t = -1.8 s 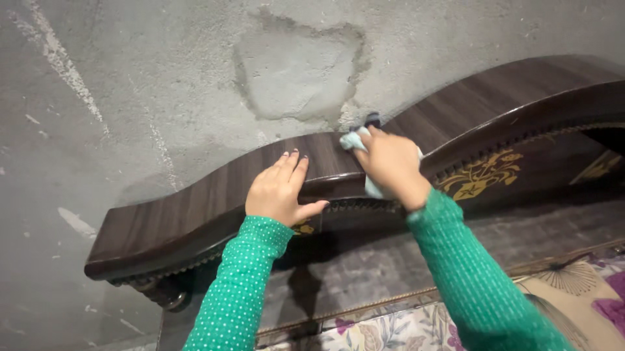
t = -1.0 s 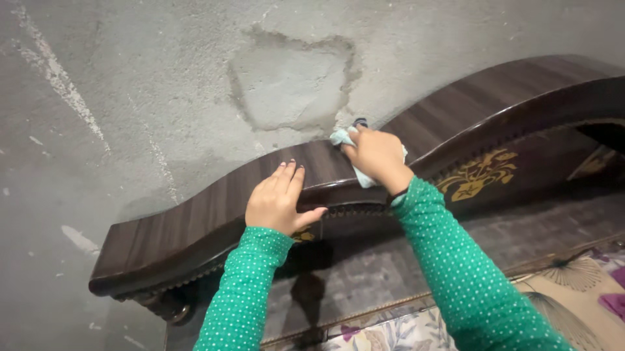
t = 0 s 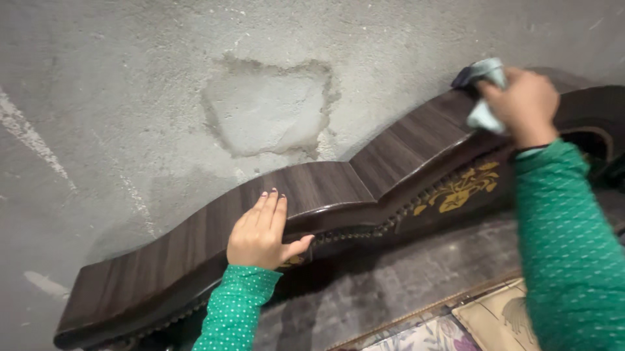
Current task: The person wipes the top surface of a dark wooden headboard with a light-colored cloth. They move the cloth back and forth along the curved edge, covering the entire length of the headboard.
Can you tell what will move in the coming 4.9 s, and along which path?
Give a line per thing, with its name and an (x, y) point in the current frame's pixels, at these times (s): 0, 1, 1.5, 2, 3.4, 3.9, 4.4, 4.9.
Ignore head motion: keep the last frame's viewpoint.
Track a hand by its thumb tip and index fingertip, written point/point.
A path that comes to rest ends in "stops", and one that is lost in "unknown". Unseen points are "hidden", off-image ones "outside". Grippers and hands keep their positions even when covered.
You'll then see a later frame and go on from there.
light blue and navy cloth: (485, 90) (545, 84) (441, 129) (434, 141) (447, 130) (503, 92) (361, 193) (340, 167)
right hand: (480, 85)/(499, 78) (552, 84)/(557, 80) (437, 131)/(454, 119) (434, 138)/(445, 131) (454, 126)/(461, 118) (506, 97)/(514, 91) (356, 189)/(365, 174) (322, 152)/(335, 157)

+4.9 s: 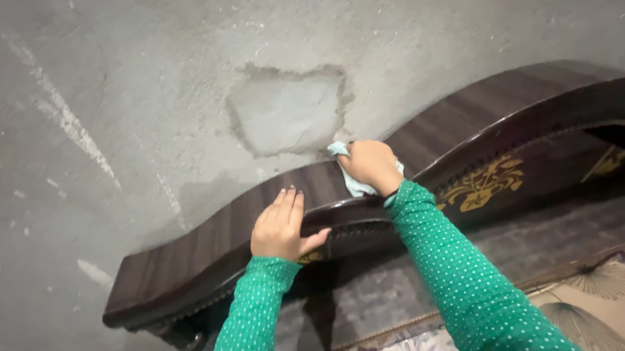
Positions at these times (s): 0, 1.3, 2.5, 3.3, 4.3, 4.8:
light blue and navy cloth: (355, 168) (353, 186) (325, 195) (329, 178) (273, 202) (135, 262)
left hand: (325, 226)/(297, 194) (321, 226)/(300, 192) (340, 246)/(337, 214) (353, 194)/(344, 176) (291, 226)/(286, 203) (143, 276)/(138, 270)
right hand: (337, 154)/(351, 158) (338, 192)/(351, 167) (416, 151)/(418, 154) (416, 152)/(418, 154) (421, 156)/(417, 156) (424, 157)/(421, 158)

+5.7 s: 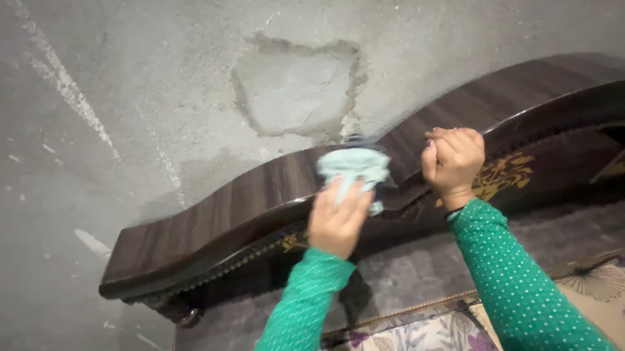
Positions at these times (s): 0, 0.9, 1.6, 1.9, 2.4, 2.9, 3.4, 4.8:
light blue and navy cloth: (354, 171) (337, 170) (194, 229) (155, 248) (351, 170) (188, 239) (242, 206) (242, 198)
left hand: (360, 207)/(366, 191) (362, 194)/(359, 180) (206, 253)/(196, 246) (176, 263)/(169, 257) (374, 198)/(374, 183) (197, 265)/(193, 258) (276, 230)/(265, 218) (263, 219)/(261, 194)
right hand: (431, 141)/(429, 141) (430, 141)/(429, 140) (431, 141)/(430, 143) (432, 141)/(431, 143) (433, 144)/(432, 146) (432, 142)/(430, 151) (432, 141)/(430, 146) (365, 171)/(366, 166)

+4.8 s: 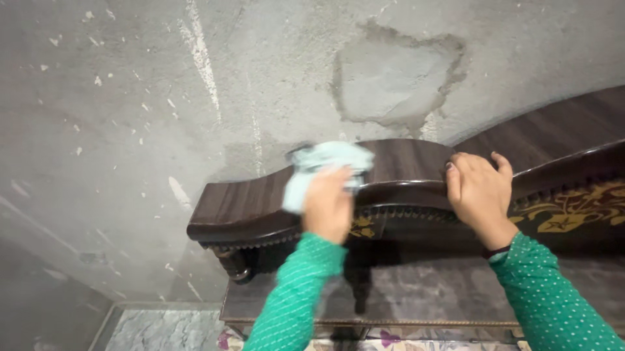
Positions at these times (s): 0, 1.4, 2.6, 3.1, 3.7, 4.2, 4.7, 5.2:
light blue and navy cloth: (328, 170) (378, 154) (318, 159) (422, 149) (217, 182) (371, 151) (247, 175) (251, 186)
left hand: (343, 193)/(347, 169) (383, 182)/(383, 158) (327, 177)/(321, 162) (417, 171)/(423, 154) (222, 195)/(216, 182) (378, 178)/(376, 161) (249, 194)/(241, 179) (262, 201)/(254, 189)

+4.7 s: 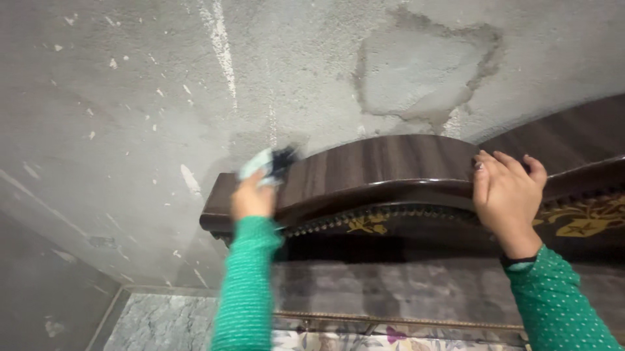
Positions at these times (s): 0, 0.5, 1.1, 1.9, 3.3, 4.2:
light blue and navy cloth: (267, 167) (271, 177) (445, 145) (275, 174) (259, 183) (256, 170)
left hand: (267, 186)/(259, 171) (281, 193)/(273, 181) (442, 171)/(441, 156) (287, 187)/(277, 176) (270, 200)/(261, 188) (259, 188)/(251, 177)

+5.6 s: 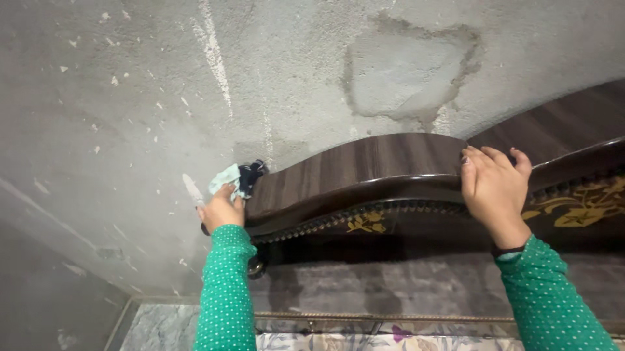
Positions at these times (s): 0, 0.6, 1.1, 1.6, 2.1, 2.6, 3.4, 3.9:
light blue and navy cloth: (235, 182) (384, 140) (467, 163) (446, 151) (476, 183) (450, 158) (470, 177) (449, 158)
left hand: (240, 197)/(233, 187) (396, 166)/(392, 156) (431, 152)/(425, 125) (416, 156)/(406, 141) (420, 163)/(408, 146) (420, 162)/(408, 149) (416, 168)/(407, 151) (417, 168)/(409, 152)
right hand: (467, 161)/(466, 156) (482, 162)/(476, 136) (462, 162)/(458, 144) (434, 144)/(434, 121) (464, 215)/(467, 171) (434, 149)/(437, 122) (442, 198)/(459, 162) (431, 147)/(433, 126)

